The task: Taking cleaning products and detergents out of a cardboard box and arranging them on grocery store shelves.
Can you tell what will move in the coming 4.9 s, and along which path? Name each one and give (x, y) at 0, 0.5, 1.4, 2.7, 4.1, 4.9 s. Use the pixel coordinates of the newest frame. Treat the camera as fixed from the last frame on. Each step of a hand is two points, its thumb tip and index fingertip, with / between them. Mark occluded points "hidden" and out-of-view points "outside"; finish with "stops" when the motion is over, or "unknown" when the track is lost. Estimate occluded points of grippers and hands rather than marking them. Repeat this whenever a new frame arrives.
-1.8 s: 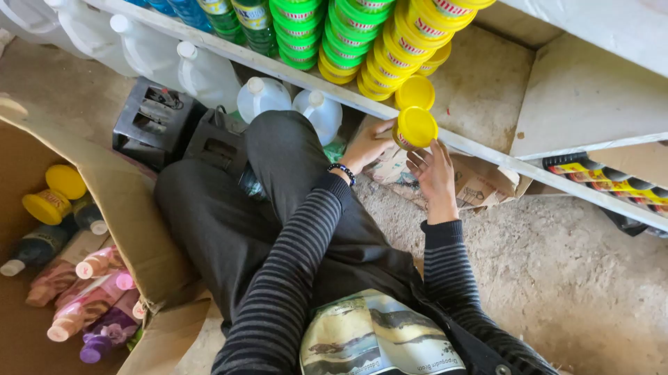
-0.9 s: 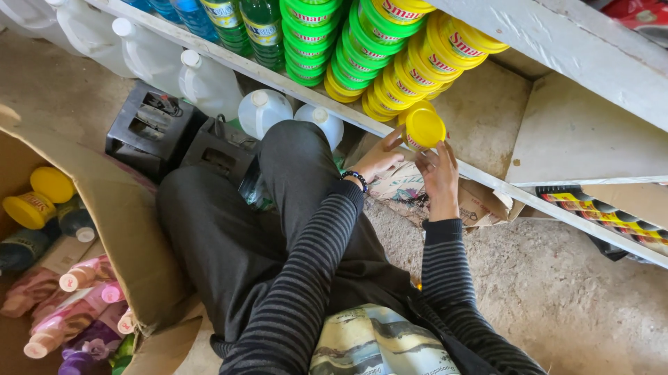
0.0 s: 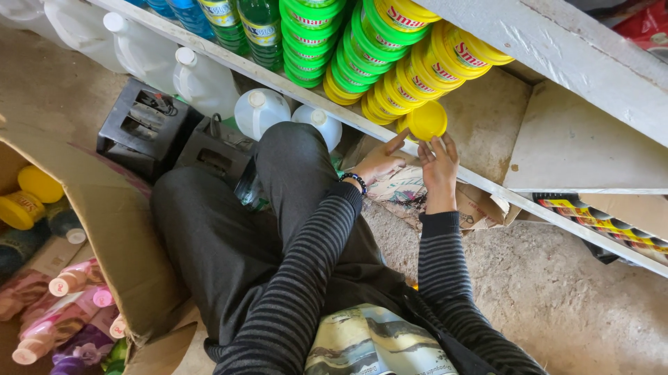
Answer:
yellow Smart dishwashing paste tub: (426, 121) (425, 120) (466, 160) stops
yellow Smart dishwashing paste tub: hidden hidden (125, 161) (125, 161) (125, 161) (158, 164)
left hand: (404, 163)/(406, 128) (403, 163)/(404, 127) (423, 168)/(419, 135) (85, 287)/(59, 277) (92, 192)/(87, 191) (151, 185)/(152, 180)
right hand: (435, 139)/(442, 130) (434, 137)/(441, 127) (408, 198)/(425, 176) (154, 170)/(172, 178) (84, 179)/(80, 173) (175, 148)/(171, 141)

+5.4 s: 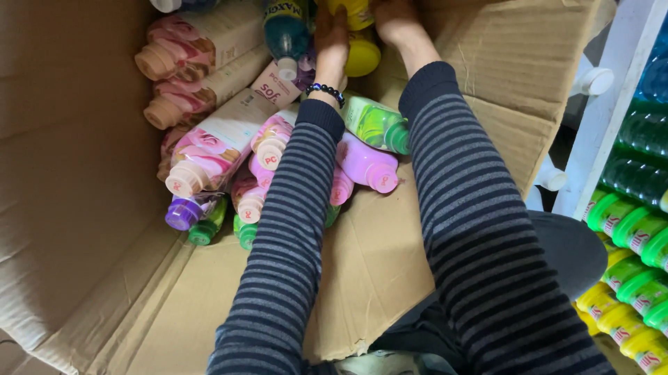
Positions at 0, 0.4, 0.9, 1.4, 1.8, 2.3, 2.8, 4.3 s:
yellow Smart dishwashing paste tub: (353, 10) (346, 18) (363, 19) (408, 7) outside outside outside outside
left hand: (340, 10)/outside (334, 18)/(332, 17) (334, 15)/(335, 16) outside (571, 312)/(565, 202) outside/(660, 344) outside/(663, 341) (631, 254)/(644, 236)
right hand: (373, 0)/(371, 0) (371, 13)/(373, 13) outside/(371, 3) outside outside outside outside/(661, 357) (653, 255)/(654, 244)

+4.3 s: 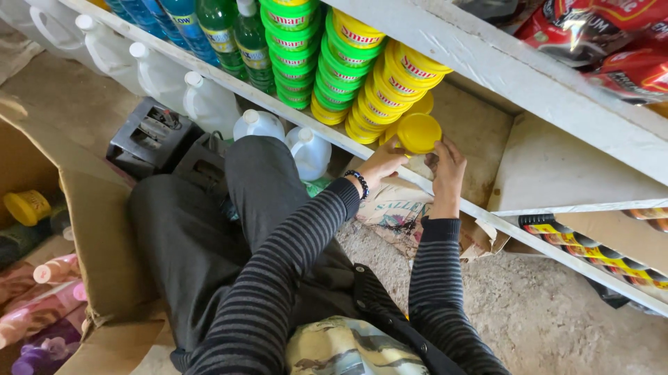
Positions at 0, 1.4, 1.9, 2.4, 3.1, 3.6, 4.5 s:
yellow Smart dishwashing paste tub: (419, 134) (422, 106) (453, 138) (453, 138) hidden hidden hidden
left hand: (408, 160)/(411, 140) (417, 149)/(415, 130) (397, 181)/(402, 164) (336, 205)/(340, 182) (71, 298)/(69, 272) (53, 313)/(45, 299) (69, 246)/(71, 243)
right hand: (438, 142)/(437, 134) (431, 113)/(430, 108) (441, 179)/(448, 168) (407, 188)/(411, 173) (253, 202)/(251, 179) (72, 262)/(59, 246) (56, 224)/(57, 217)

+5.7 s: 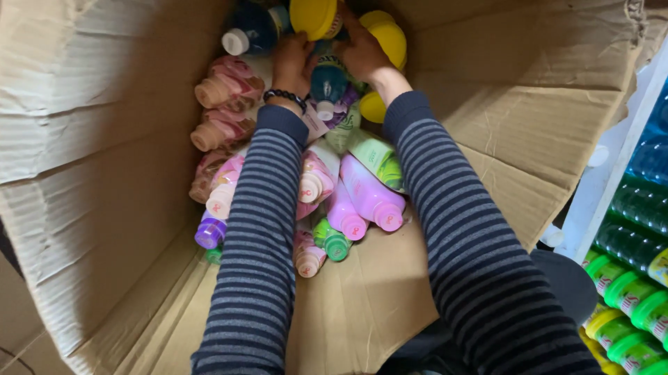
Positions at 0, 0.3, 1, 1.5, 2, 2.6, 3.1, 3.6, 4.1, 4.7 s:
yellow Smart dishwashing paste tub: (315, 16) (312, 18) (334, 46) (479, 183) (626, 374) outside (663, 359) (649, 317) (648, 299) (655, 289)
left hand: (303, 34)/(309, 34) (302, 27)/(306, 26) (293, 66)/(304, 58) (418, 162)/(431, 140) (593, 369)/(555, 322) outside/(641, 337) (665, 352)/(655, 324) (631, 314)/(648, 295) (622, 292)/(650, 276) (618, 288)/(651, 275)
right hand: (335, 45)/outside (327, 41)/(331, 5) outside/(342, 12) (554, 182)/(517, 129) outside/(624, 303) outside/(649, 359) outside/(653, 355) (648, 342)/(645, 327) (644, 319)/(649, 311) (641, 301)/(652, 297)

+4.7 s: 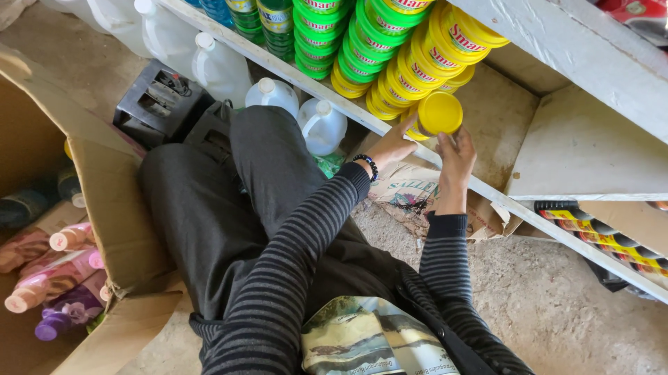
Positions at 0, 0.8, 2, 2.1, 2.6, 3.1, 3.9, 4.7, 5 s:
yellow Smart dishwashing paste tub: (438, 115) (458, 211) stops
yellow Smart dishwashing paste tub: (69, 149) (69, 149) (69, 149) (69, 149) (69, 149) (69, 149) (69, 149) (85, 173) (80, 177)
left hand: (416, 145)/(424, 109) (415, 151)/(418, 116) outside outside (21, 268)/outside (40, 208)/(32, 203) (120, 186)/(115, 183) (118, 180)/(109, 179) (93, 183)/(89, 179)
right hand: (442, 134)/(453, 120) (452, 138)/(474, 131) (245, 182)/(248, 165) (214, 189)/(215, 172) outside outside (100, 157)/(98, 153) (112, 165)/(113, 150) (110, 157)/(113, 150)

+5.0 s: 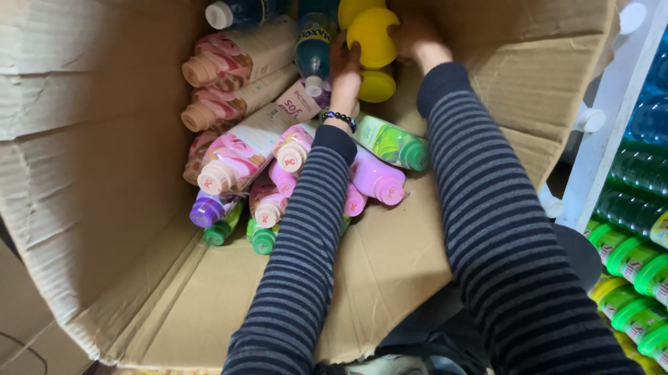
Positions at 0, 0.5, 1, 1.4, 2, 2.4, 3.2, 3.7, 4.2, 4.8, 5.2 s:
yellow Smart dishwashing paste tub: (373, 37) (375, 19) (490, 148) (572, 285) (629, 330) (633, 337) (657, 309) (661, 275) (666, 267) (661, 261) outside
left hand: (357, 42)/(347, 25) (339, 17)/(352, 9) (494, 166)/(506, 148) outside/(611, 298) outside/(653, 338) outside/(653, 336) (665, 326)/outside (652, 286)/outside (644, 271)/outside (632, 266)/outside (620, 270)/(660, 254)
right hand: (390, 24)/(390, 13) outside (608, 245)/(580, 179) outside outside outside/(667, 373) outside outside outside outside (665, 297)/outside

